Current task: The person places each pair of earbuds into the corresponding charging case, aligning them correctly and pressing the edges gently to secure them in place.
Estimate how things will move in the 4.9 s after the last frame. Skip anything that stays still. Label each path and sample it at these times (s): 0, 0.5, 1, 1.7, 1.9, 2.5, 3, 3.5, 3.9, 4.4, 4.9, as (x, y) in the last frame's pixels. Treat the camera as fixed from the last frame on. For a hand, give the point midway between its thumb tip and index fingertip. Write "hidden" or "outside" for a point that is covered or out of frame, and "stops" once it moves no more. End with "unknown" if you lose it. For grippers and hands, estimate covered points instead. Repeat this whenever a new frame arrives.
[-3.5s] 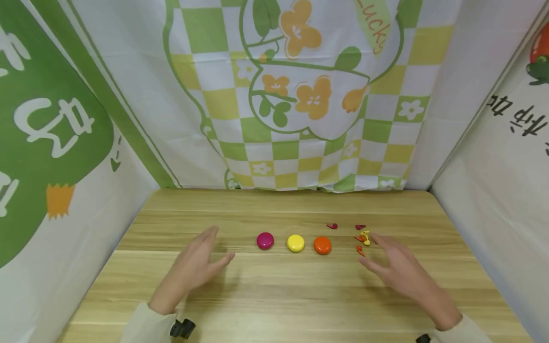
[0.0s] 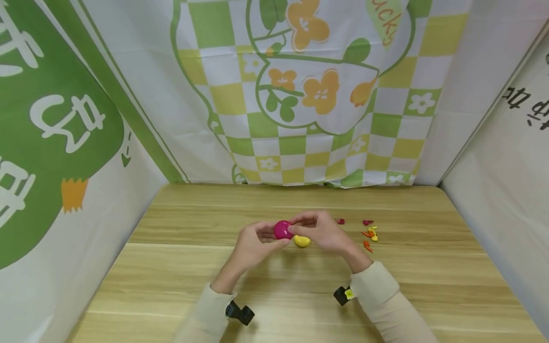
right hand: (281, 225) (284, 227) (286, 228) (285, 224) (286, 225) (290, 222) (315, 208) (329, 207) (333, 214) (334, 219) (332, 221)

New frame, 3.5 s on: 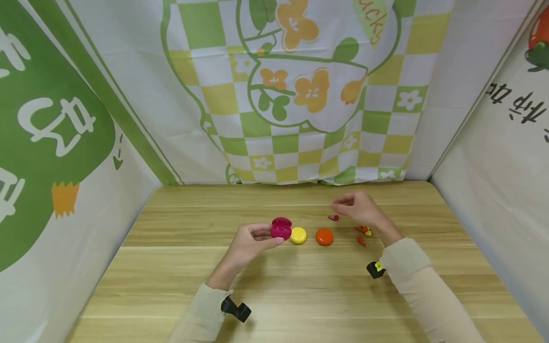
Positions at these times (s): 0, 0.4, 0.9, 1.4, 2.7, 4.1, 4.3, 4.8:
magenta earbud: (334, 218) (334, 218) (333, 218) (332, 219) (335, 215) (321, 218) (320, 218) (312, 219)
right hand: (323, 204) (327, 211) (328, 216) (326, 218) (325, 217) (313, 219) (311, 219) (305, 220)

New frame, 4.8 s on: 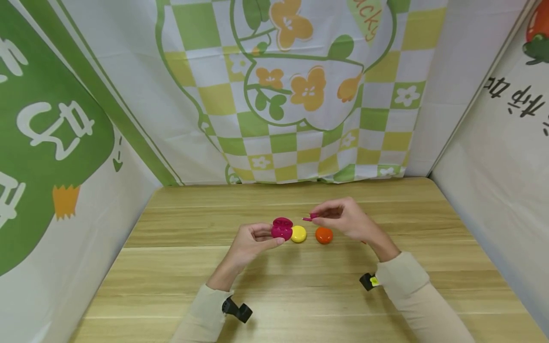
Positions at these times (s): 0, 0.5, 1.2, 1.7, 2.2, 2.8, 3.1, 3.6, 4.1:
magenta earbud: (311, 217) (300, 220) (290, 223) (285, 224) (283, 225) (281, 224) stops
right hand: (304, 219) (295, 221) (285, 224) (280, 225) (278, 224) (275, 224) (273, 224) (272, 224) (269, 227)

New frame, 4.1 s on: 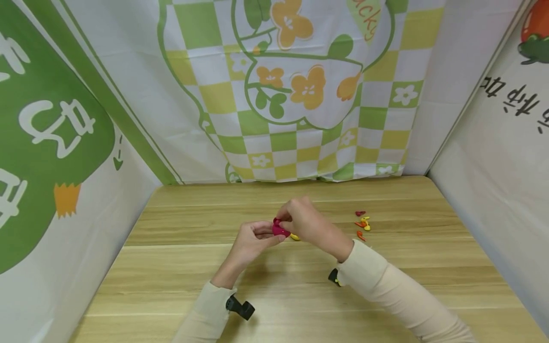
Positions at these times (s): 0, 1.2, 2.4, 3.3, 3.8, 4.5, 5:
right hand: (269, 224) (269, 223) (303, 203) (346, 201) (351, 208) (350, 214) (349, 216)

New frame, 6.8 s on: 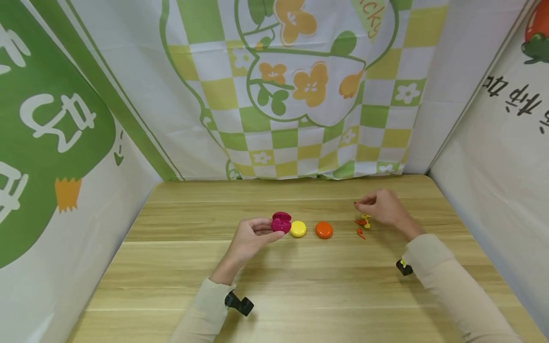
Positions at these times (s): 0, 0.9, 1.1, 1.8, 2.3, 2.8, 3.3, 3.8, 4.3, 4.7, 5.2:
magenta earbud: (356, 205) (339, 207) (333, 208) (319, 210) (312, 212) (300, 219) (290, 220) (286, 222) stops
right hand: (347, 206) (331, 208) (324, 209) (312, 213) (304, 216) (294, 221) (282, 221) stops

